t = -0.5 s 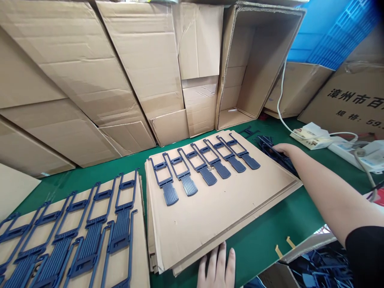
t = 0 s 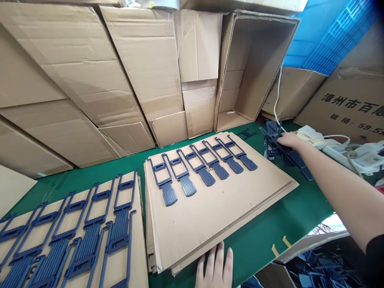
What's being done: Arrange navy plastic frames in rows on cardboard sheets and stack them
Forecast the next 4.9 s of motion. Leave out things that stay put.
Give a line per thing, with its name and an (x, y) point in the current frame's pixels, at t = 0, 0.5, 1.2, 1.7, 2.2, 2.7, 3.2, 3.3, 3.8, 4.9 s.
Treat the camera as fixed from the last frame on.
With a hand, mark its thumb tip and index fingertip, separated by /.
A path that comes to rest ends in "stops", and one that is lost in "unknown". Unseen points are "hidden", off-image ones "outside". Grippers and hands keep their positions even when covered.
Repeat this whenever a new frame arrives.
bunch of navy plastic frames: (283, 149) (281, 160) (212, 215) (193, 245) (185, 244) (184, 253) (189, 251) (188, 247) (182, 250) (174, 250)
navy plastic frame: hidden hidden hidden hidden hidden (223, 287) (245, 253) (249, 252) (276, 241) (270, 183)
left hand: (238, 277)/(231, 248) (248, 284)/(237, 245) (231, 246)/(216, 218) (208, 259)/(210, 236) (200, 249)/(184, 230) (196, 246)/(170, 235) (195, 246)/(166, 232) (195, 245)/(167, 232) (184, 245)/(159, 233) (174, 245)/(151, 229)
right hand: (273, 138)/(276, 142) (264, 161)/(266, 160) (230, 216)/(222, 203) (220, 245)/(196, 203) (209, 239)/(194, 216) (212, 242)/(201, 222) (235, 214)/(236, 211) (238, 212)/(237, 209) (283, 198)/(255, 191) (265, 183)/(266, 177)

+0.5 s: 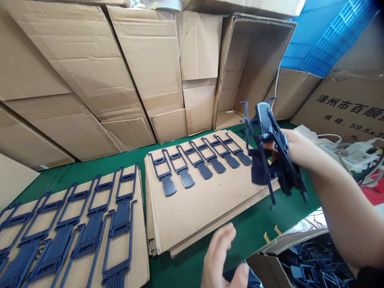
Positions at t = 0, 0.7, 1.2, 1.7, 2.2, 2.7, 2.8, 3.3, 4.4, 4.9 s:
bunch of navy plastic frames: (273, 154) (208, 203) (191, 227) (183, 226) (182, 235) (187, 233) (186, 231) (181, 232) (173, 232) (175, 233)
navy plastic frame: hidden hidden hidden hidden (216, 256) (237, 234) (241, 233) (266, 225) (264, 177) (261, 169)
left hand: (239, 261)/(230, 229) (225, 227)/(212, 206) (204, 237)/(206, 221) (197, 230)/(183, 216) (193, 228)/(169, 220) (192, 228)/(166, 218) (192, 228)/(166, 218) (182, 227)/(159, 219) (173, 227)/(152, 215) (175, 227)/(154, 216)
right hand: (258, 154)/(260, 153) (225, 203)/(218, 193) (214, 226)/(194, 190) (205, 221)/(192, 202) (208, 223)/(198, 206) (229, 202)/(230, 199) (233, 201)/(232, 197) (273, 188)/(249, 182) (260, 177)/(261, 172) (253, 169)/(261, 155)

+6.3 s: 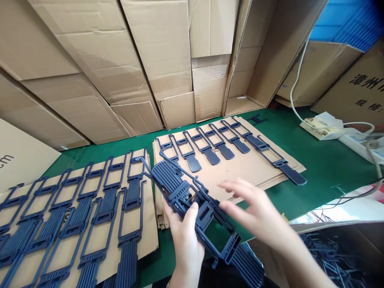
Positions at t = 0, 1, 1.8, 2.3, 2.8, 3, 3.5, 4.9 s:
bunch of navy plastic frames: (195, 210) (191, 196) (183, 197) (181, 201) stops
navy plastic frame: hidden (224, 229) (270, 173) (273, 171) (275, 174) (277, 174) (266, 177) (265, 172)
left hand: (193, 199)/(170, 187) (183, 193)/(181, 187) (174, 196)/(176, 190) (170, 199)/(173, 194) (174, 200)/(177, 194) (174, 199)/(176, 194) (173, 200)/(176, 191) (171, 198)/(172, 192)
right hand: (225, 193)/(220, 181) (212, 193)/(206, 193) (270, 165)/(266, 154) (270, 158)/(265, 149) (273, 155)/(268, 147) (274, 155)/(269, 147) (262, 160)/(258, 152) (261, 157)/(253, 155)

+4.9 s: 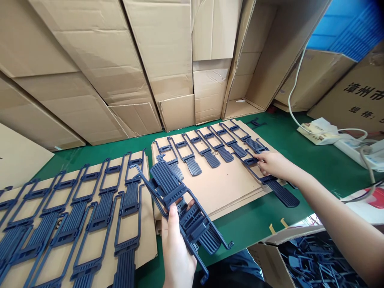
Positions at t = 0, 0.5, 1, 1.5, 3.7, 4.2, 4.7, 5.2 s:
bunch of navy plastic frames: (182, 206) (185, 209) (193, 201) (224, 227) (183, 222) (185, 215) (188, 216) (189, 218)
navy plastic frame: (265, 176) (257, 171) (257, 172) (258, 169) stops
navy plastic frame: hidden hidden hidden hidden hidden (253, 176) (257, 174) (261, 172)
left hand: (171, 203)/(172, 196) (175, 204)/(177, 198) (184, 198)/(185, 192) (226, 223)/(221, 217) (182, 210)/(184, 215) (186, 207)/(184, 213) (191, 208)/(186, 215) (191, 210)/(186, 216)
right hand: (261, 161)/(252, 159) (256, 157)/(250, 154) (253, 158)/(248, 154) (222, 176)/(230, 180) unknown

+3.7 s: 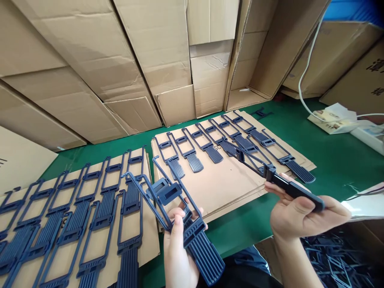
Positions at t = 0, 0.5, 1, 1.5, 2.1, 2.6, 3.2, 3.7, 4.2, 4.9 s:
bunch of navy plastic frames: (183, 224) (185, 217) (189, 217) (189, 219) (186, 221) (190, 222) (191, 221) (197, 217) hidden hidden
navy plastic frame: hidden (259, 174) (263, 172) (269, 169) (254, 182) (254, 178) (247, 176) stops
navy plastic frame: hidden hidden hidden hidden hidden hidden hidden (204, 220) (234, 211) (234, 194)
left hand: (181, 212)/(184, 216) (186, 208)/(185, 214) (191, 209)/(187, 215) (191, 211)/(187, 216) (186, 213)/(185, 218) (188, 213)/(188, 219) (184, 215)/(191, 219) (184, 208)/(193, 213) (185, 213)/(197, 207) (185, 220)/(198, 226)

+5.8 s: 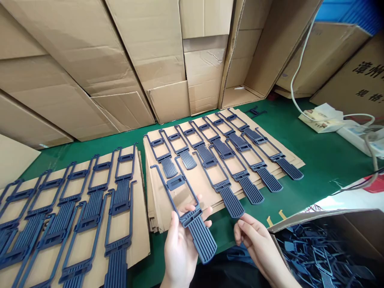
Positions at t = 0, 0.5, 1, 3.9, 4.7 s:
navy plastic frame: (189, 213) (205, 199) (208, 198) (204, 195) (204, 195)
navy plastic frame: (256, 112) (256, 112) (256, 112) (286, 99) (174, 231)
left hand: (176, 209)/(191, 211) (193, 197)/(206, 193) (194, 216)/(207, 203) unknown
right hand: (237, 218)/(234, 226) (224, 229)/(227, 251) (227, 225)/(219, 240) (280, 102)/(289, 105) (209, 252)/(186, 241)

